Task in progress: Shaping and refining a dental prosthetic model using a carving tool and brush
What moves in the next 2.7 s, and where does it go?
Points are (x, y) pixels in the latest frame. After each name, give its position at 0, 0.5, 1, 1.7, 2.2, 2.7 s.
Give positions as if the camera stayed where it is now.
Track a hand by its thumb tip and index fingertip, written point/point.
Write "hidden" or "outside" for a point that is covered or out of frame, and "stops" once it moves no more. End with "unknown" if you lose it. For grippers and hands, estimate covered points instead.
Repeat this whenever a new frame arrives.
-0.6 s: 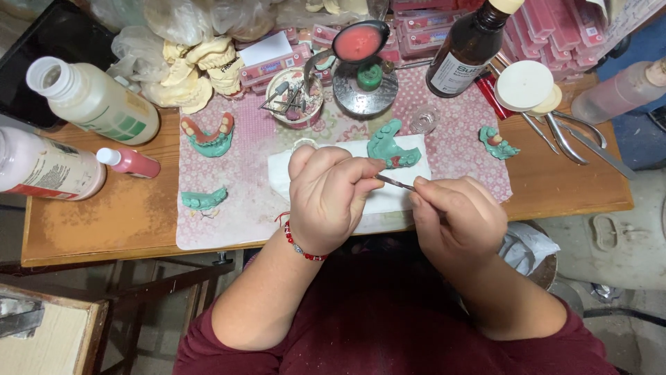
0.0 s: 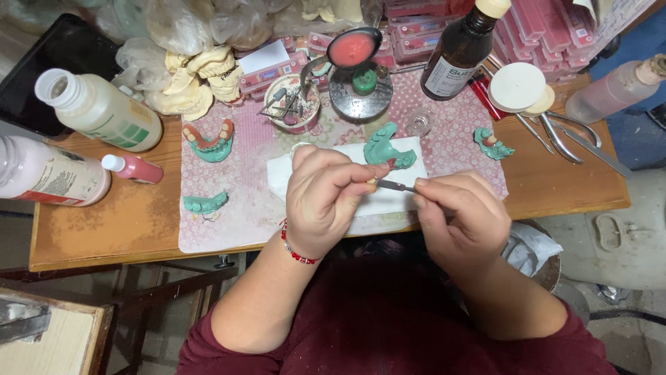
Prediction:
metal carving tool: (401, 187) (391, 184) (399, 184) (398, 185) (416, 182) (412, 181)
tiny artificial tooth: (371, 181) (363, 180) (368, 179) (366, 181) (365, 175) (359, 171)
left hand: (376, 183)/(371, 172) (371, 179)/(368, 171) (368, 177)/(370, 170) (370, 178)/(373, 172) (364, 176)/(368, 171) (364, 174)/(370, 165)
right hand: (418, 190)/(415, 182) (404, 187)/(402, 181) (425, 185)/(418, 185) (424, 184)/(415, 186) (441, 183)/(437, 184) (429, 183)/(428, 179)

